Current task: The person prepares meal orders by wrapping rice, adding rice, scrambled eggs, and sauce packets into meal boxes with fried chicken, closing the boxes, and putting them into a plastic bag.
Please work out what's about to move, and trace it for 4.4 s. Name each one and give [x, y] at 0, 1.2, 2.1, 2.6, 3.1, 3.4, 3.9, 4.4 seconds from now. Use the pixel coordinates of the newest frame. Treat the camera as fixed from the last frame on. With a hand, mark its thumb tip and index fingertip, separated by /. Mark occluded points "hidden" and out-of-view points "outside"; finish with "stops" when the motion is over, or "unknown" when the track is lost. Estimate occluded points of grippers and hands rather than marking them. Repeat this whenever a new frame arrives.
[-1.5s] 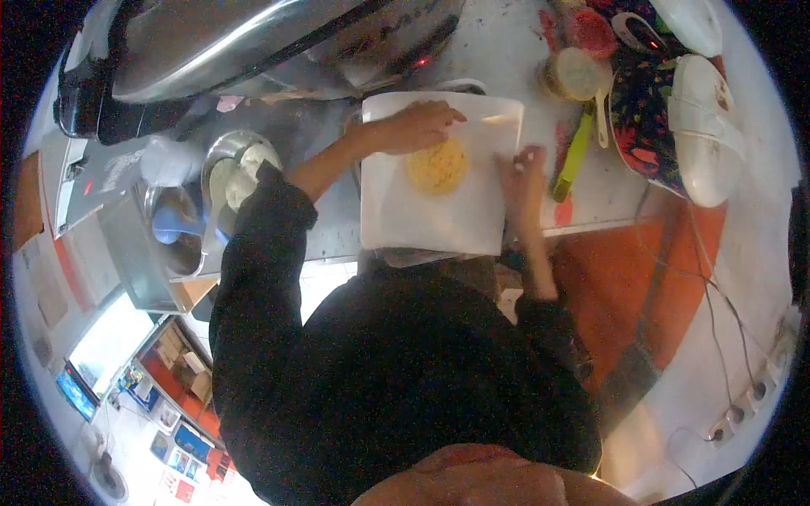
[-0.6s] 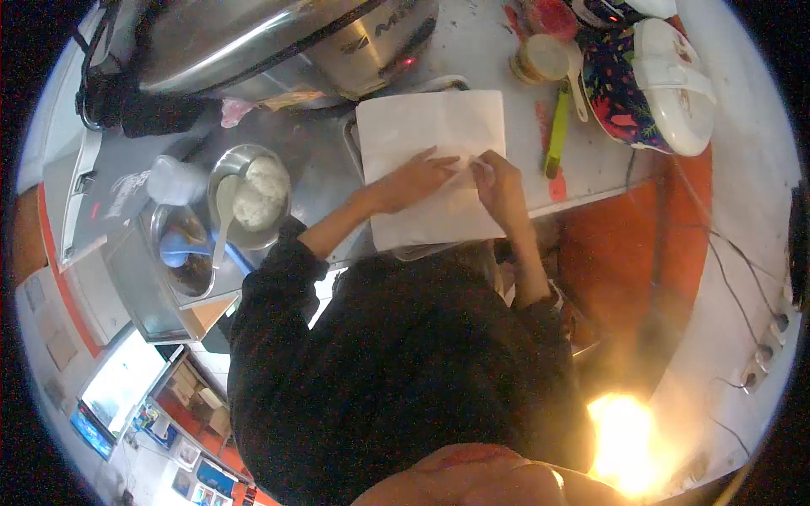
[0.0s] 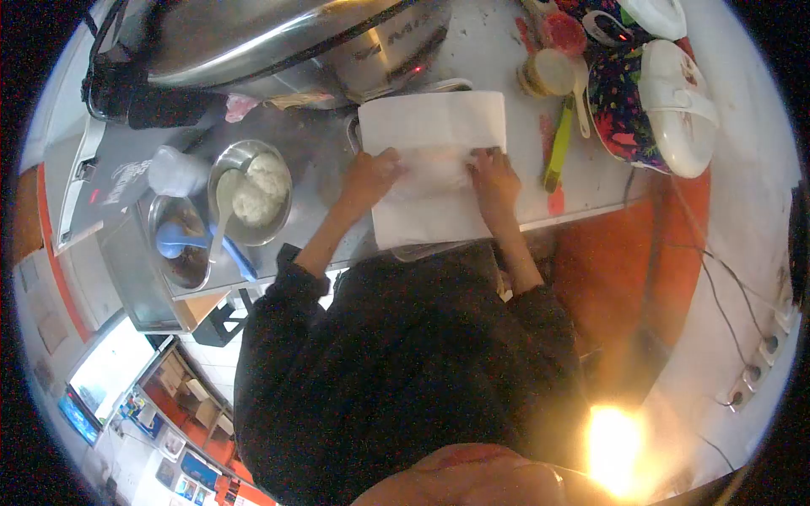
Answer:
rice portion in white wrapping paper: [434, 175] [443, 185] [379, 221] [332, 228] [331, 214] [321, 236] stops
left hand: [405, 172]/[394, 159] [413, 173]/[418, 171] [390, 245]/[381, 204] [346, 242]/[330, 208] [336, 233]/[331, 200] [331, 367]/[342, 350] [277, 450]/[292, 449] [110, 353]/[103, 354]
right hand: [475, 161]/[481, 151] [466, 183]/[466, 166] [413, 220]/[402, 210] [371, 278]/[402, 283] [377, 412]/[388, 415] [352, 415]/[359, 414] [316, 418]/[323, 422] [160, 348]/[159, 338]

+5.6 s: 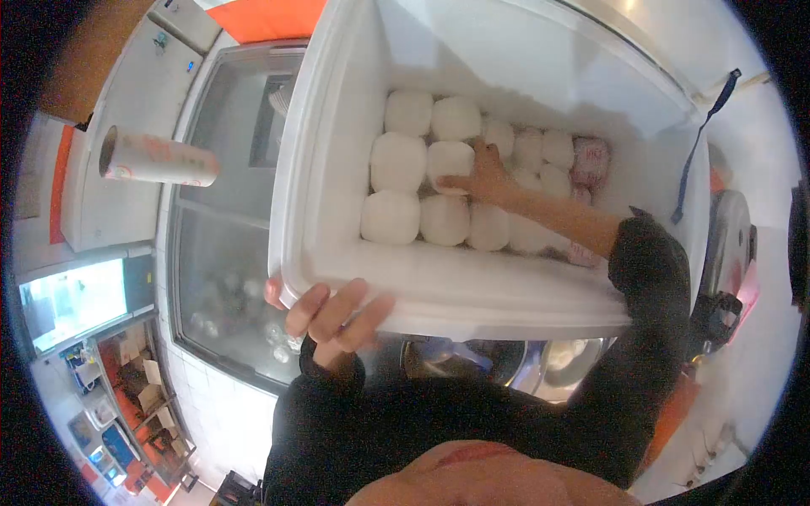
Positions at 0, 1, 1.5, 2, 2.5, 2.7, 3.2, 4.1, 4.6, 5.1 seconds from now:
white wrapped rice ball: [451, 164] [417, 211] [518, 99] [501, 431] outside outside outside outside outside outside
left hand: [390, 315]/[389, 311] [402, 320]/[403, 300] [369, 316]/[391, 287] outside outside outside outside outside outside outside
right hand: [439, 183]/[472, 151] [385, 234]/[396, 182] [543, 345]/[581, 193] outside outside outside outside outside outside outside

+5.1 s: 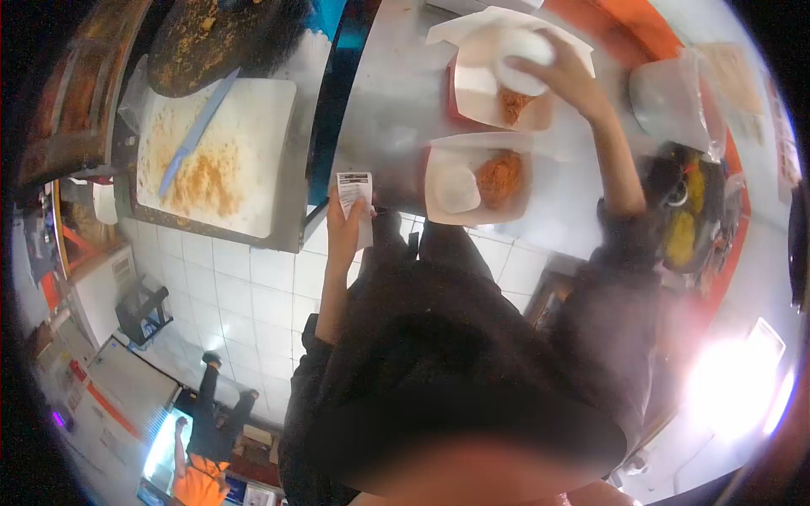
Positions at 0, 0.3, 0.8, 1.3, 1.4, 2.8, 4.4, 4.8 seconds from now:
white wrapped rice ball: [525, 54] [483, 103] [483, 103] [566, 150] [560, 143] [610, 137] stops
printed paper order receipt: [356, 202] [408, 175] [487, 162] [577, 184] [571, 184] [635, 235] hidden hidden
red and white meal box: [478, 182] [478, 182] [532, 190] [607, 213] stops
red and white meal box: [501, 91] [501, 91] [544, 109] [623, 148] stops
fried chicken drumstick: [514, 104] [513, 96] [625, 153] stops
left hand: [363, 197]/[359, 183] [427, 188]/[401, 163] [491, 178]/[480, 155] [574, 202]/[563, 180] [572, 200]/[556, 181] [629, 239]/[638, 224] unknown
right hand: [510, 60]/[520, 33] [519, 83]/[522, 71] [595, 135]/[596, 121] [630, 169]/[630, 151] [624, 168]/[619, 148] [642, 218]/[660, 221] unknown

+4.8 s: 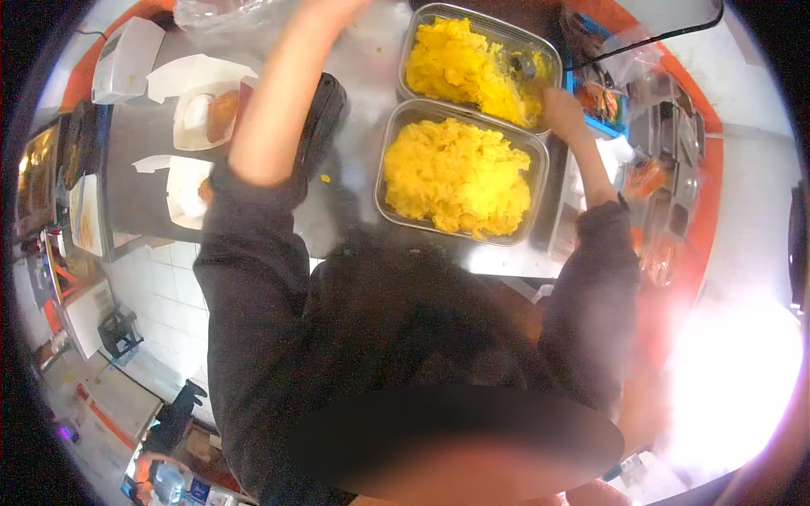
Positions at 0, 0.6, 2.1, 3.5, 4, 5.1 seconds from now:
metal serving spoon: hidden [502, 84] [542, 101] [522, 86] [520, 91] [208, 108]
scoop of scrambled eggs: hidden hidden hidden hidden [502, 103] [220, 88]

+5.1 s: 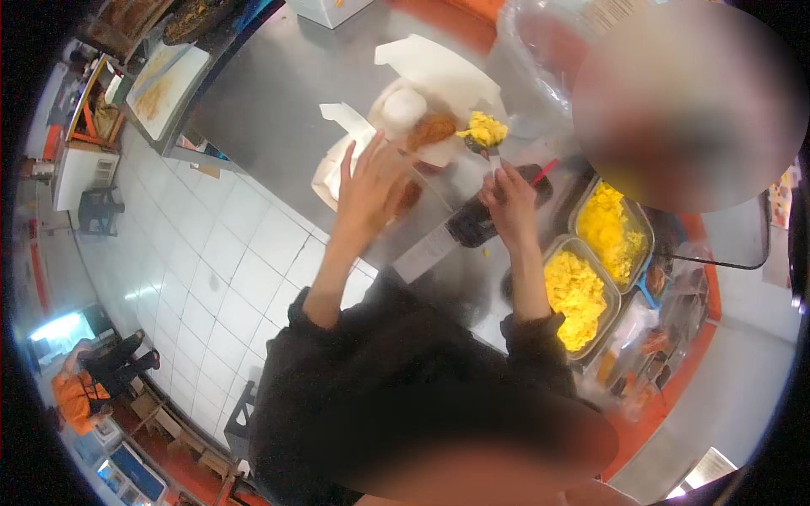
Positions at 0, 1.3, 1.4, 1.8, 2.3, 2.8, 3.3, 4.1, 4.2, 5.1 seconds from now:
metal serving spoon: [486, 144] [642, 240] [643, 243] [641, 257] [640, 264] [638, 267] [653, 266] [412, 185] [397, 185] [653, 262]
scoop of scrambled eggs: [485, 128] [458, 129] stops
scoop of scrambled eggs: hidden hidden hidden hidden hidden hidden [645, 249] [406, 179] [394, 182] [399, 178]
left hand: [405, 175]/[413, 154] [585, 230]/[584, 222] [585, 219]/[582, 211] [578, 217]/[574, 214] [581, 218]/[577, 216] [581, 218]/[575, 215] [583, 221]/[577, 211] [347, 245]/[352, 237] [341, 244]/[346, 237] [402, 254]/[406, 245]
right hand: [500, 172]/[489, 155] [634, 254]/[634, 248] [633, 260]/[633, 250] [631, 272]/[630, 264] [632, 268]/[626, 265] [630, 263]/[626, 263] [646, 275]/[641, 266] [427, 222]/[426, 197] [420, 217]/[417, 189] [647, 265]/[645, 262]

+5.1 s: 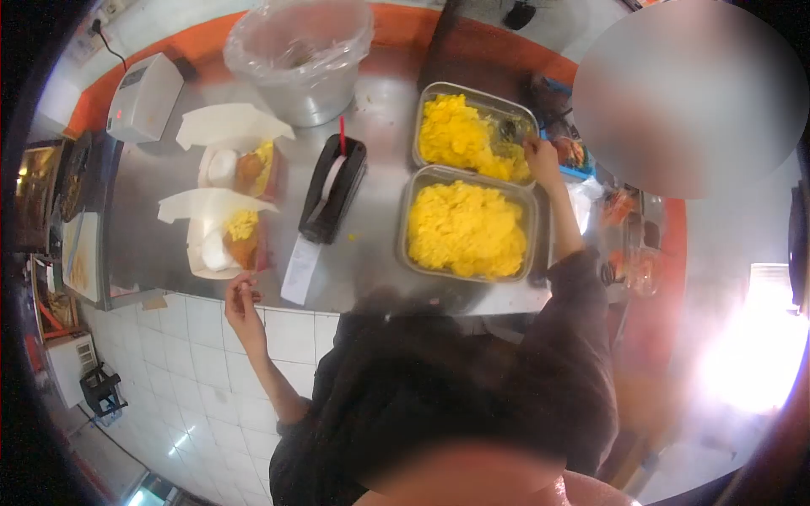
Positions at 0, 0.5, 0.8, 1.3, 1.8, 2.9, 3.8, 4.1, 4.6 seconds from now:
dark transparent food cover lid: [506, 44] [506, 44] [506, 44] [506, 44] [506, 44] [542, 74] [378, 160] stops
metal serving spoon: [511, 132] [511, 132] [530, 142] [264, 247] [214, 219] [482, 151] hidden hidden hidden
small scoop of scrambled eggs: hidden hidden hidden [263, 246] [220, 233] hidden hidden hidden hidden
left hand: [245, 283]/[249, 275] [335, 259]/[338, 254] [336, 261]/[340, 256] [284, 315]/[289, 307] [223, 330]/[228, 322] [254, 321]/[259, 313] [133, 237]/[135, 231] [128, 213]/[132, 211] [141, 158]/[145, 159]
right hand: [523, 141]/[521, 140] [515, 147]/[509, 138] [533, 142]/[525, 145] [309, 247]/[298, 249] [256, 245]/[247, 226] [591, 19]/outside [321, 199]/[313, 189] [295, 41]/[292, 37] [313, 34]/[315, 29]

